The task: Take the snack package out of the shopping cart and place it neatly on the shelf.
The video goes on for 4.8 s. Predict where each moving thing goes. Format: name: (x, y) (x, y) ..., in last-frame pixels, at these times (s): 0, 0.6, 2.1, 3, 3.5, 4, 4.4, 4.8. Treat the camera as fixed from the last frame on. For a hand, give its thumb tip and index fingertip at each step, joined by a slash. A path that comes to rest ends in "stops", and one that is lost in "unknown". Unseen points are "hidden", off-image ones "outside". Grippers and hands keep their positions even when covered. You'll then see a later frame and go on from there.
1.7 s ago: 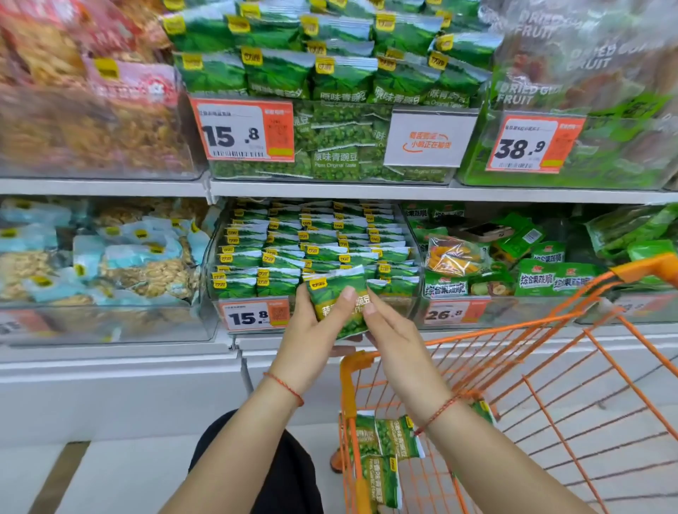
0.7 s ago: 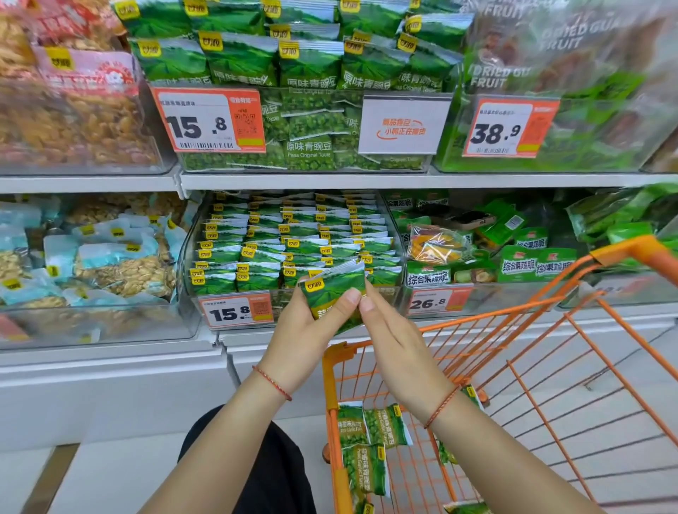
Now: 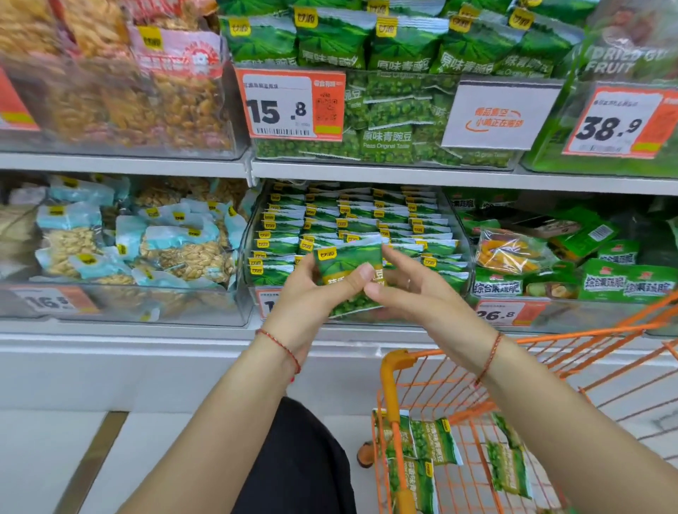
first stack of green pea snack packets: (350, 276) (308, 227) (279, 202) stops
second stack of green pea snack packets: (415, 450) (415, 450) (415, 450) (415, 450) (409, 474) (458, 436) (531, 367) (511, 343)
left hand: (377, 271)/(350, 251) (290, 205)/(281, 191) (265, 229)/(258, 218) (463, 375)/(471, 379) (463, 373)/(473, 378) (462, 372)/(471, 375) (583, 339)/(579, 353) (558, 349)/(572, 352)
right hand: (361, 288)/(373, 234) (296, 236)/(309, 230) (300, 216)/(311, 190) (444, 476)/(417, 410) (420, 499)/(394, 425) (462, 444)/(444, 393) (553, 413)/(558, 349) (566, 379)/(578, 325)

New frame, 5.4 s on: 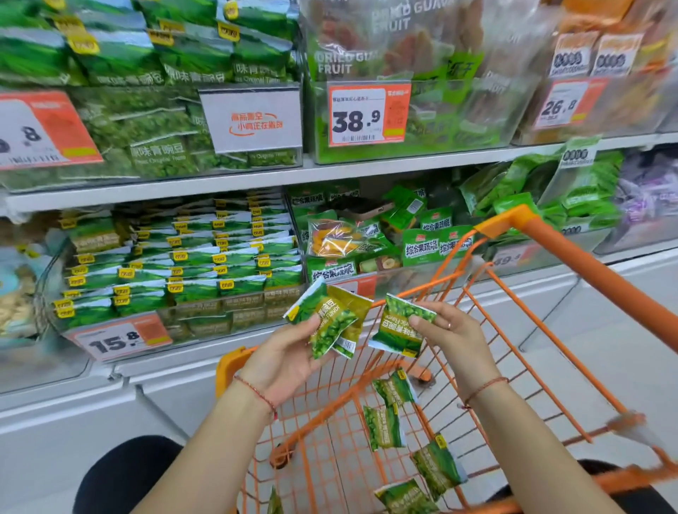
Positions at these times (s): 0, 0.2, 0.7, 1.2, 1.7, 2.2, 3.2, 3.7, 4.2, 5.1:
second stack of green pea snack packets: (331, 318) (339, 324) (371, 320) (378, 346) (357, 349) (364, 344) (268, 295) (134, 281) (119, 246) (126, 260)
left hand: (327, 323)/(341, 310) (336, 332)/(350, 321) (353, 331)/(354, 301) (379, 384)/(395, 361) (339, 332)/(346, 321) (339, 338)/(354, 341) (234, 283)/(230, 268) (70, 271)/(85, 261) (22, 280)/(33, 266) (86, 261)/(54, 227)
right hand: (410, 318)/(409, 306) (422, 313)/(426, 309) (385, 330)/(388, 326) (373, 331)/(385, 305) (368, 344)/(360, 319) (379, 332)/(384, 314) (246, 306)/(269, 306) (81, 289)/(114, 283) (75, 251)/(105, 218) (98, 263)/(123, 263)

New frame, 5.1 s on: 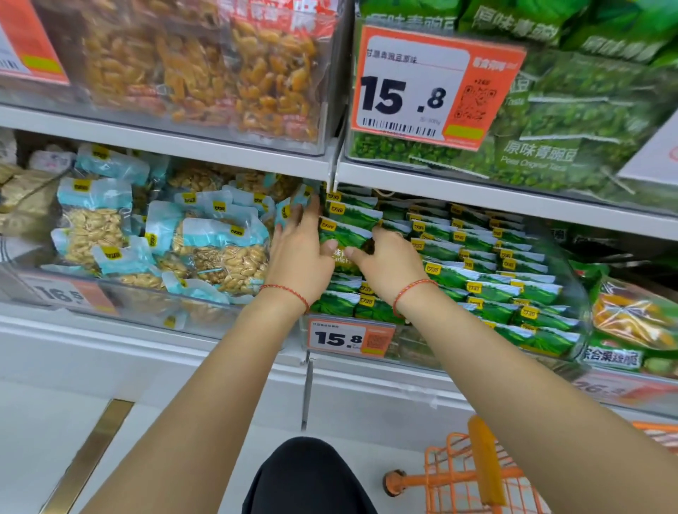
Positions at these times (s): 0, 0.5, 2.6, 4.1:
left hand: (329, 238)/(312, 191) (328, 243)/(332, 195) outside outside
right hand: (342, 245)/(367, 253) (349, 248)/(368, 220) outside outside

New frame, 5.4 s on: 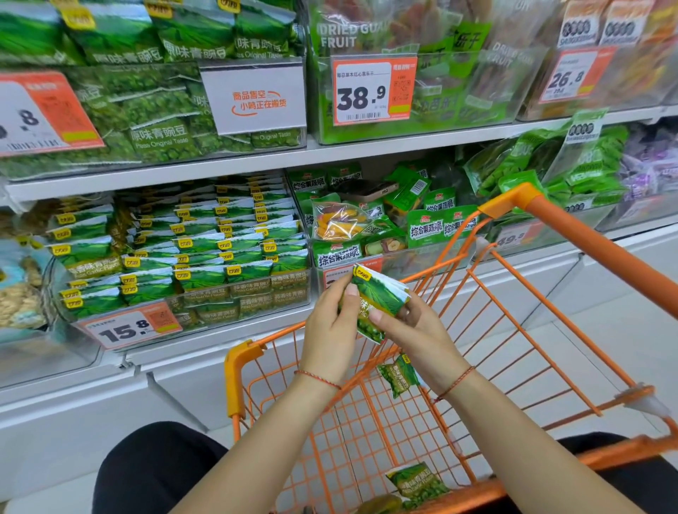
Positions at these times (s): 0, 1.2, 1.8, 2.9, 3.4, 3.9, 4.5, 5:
third stack of green pea snack packets: (376, 303) (153, 209) stops
fourth stack of green pea snack packets: (414, 486) (414, 486) (414, 486) (414, 486) (414, 486) (417, 485) (422, 493) (367, 377)
left hand: (356, 282)/(363, 268) (79, 253)/(33, 240) (82, 256)/(41, 238) (220, 277)/(230, 251) unknown
right hand: (366, 316)/(369, 285) (136, 201)/(180, 189) (143, 213)/(172, 179) (303, 282)/(294, 286) unknown

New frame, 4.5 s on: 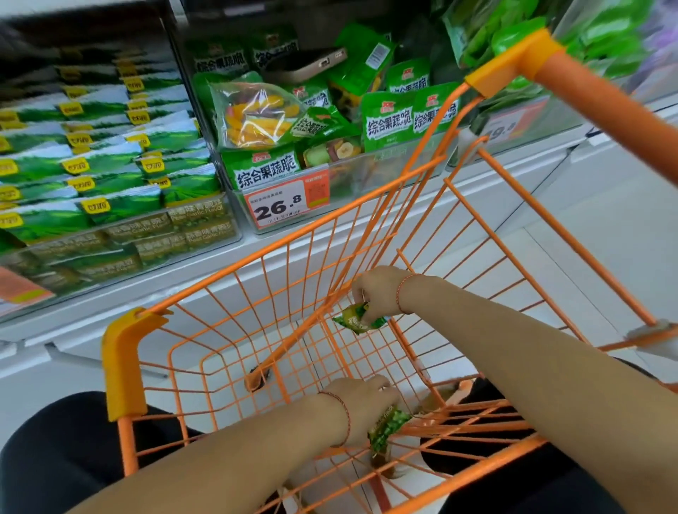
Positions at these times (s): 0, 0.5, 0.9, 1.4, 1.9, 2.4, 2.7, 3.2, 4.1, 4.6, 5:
fourth stack of green pea snack packets: (388, 429) (315, 328) (330, 288) (316, 273) (329, 241) (324, 235) (331, 236) (316, 227) (321, 244) (278, 253) (96, 214)
left hand: (360, 420)/(392, 396) (329, 331)/(327, 289) (325, 296)/(331, 247) (299, 254)/(272, 196) (296, 217)/(286, 190) (323, 237)/(279, 208) (347, 243)/(331, 214) (321, 234)/(308, 209) (337, 247)/(335, 214) (255, 251)/(245, 181) (87, 219)/(67, 182)
right hand: (358, 322)/(358, 299) (360, 259)/(363, 250) (304, 280)/(328, 263) (342, 236)/(351, 247) (361, 225)/(352, 219) (365, 222)/(371, 194) (354, 232)/(352, 205) (357, 248)/(352, 218) (350, 241)/(326, 215) (266, 261)/(261, 216) (40, 262)/(94, 207)

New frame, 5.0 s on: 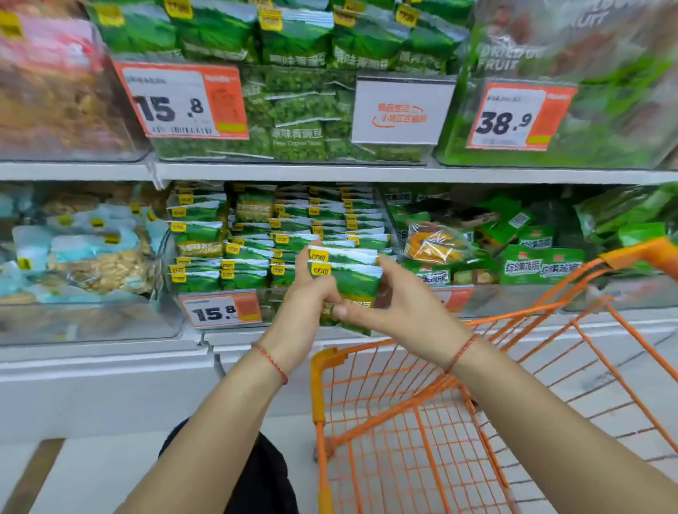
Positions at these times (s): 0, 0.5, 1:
fourth stack of green pea snack packets: (344, 284) (256, 214) (252, 215)
left hand: (336, 285)/(318, 257) (205, 253)/(165, 219) (207, 256)/(172, 226)
right hand: (336, 307)/(357, 282) (246, 222)/(267, 209) (232, 222)/(269, 189)

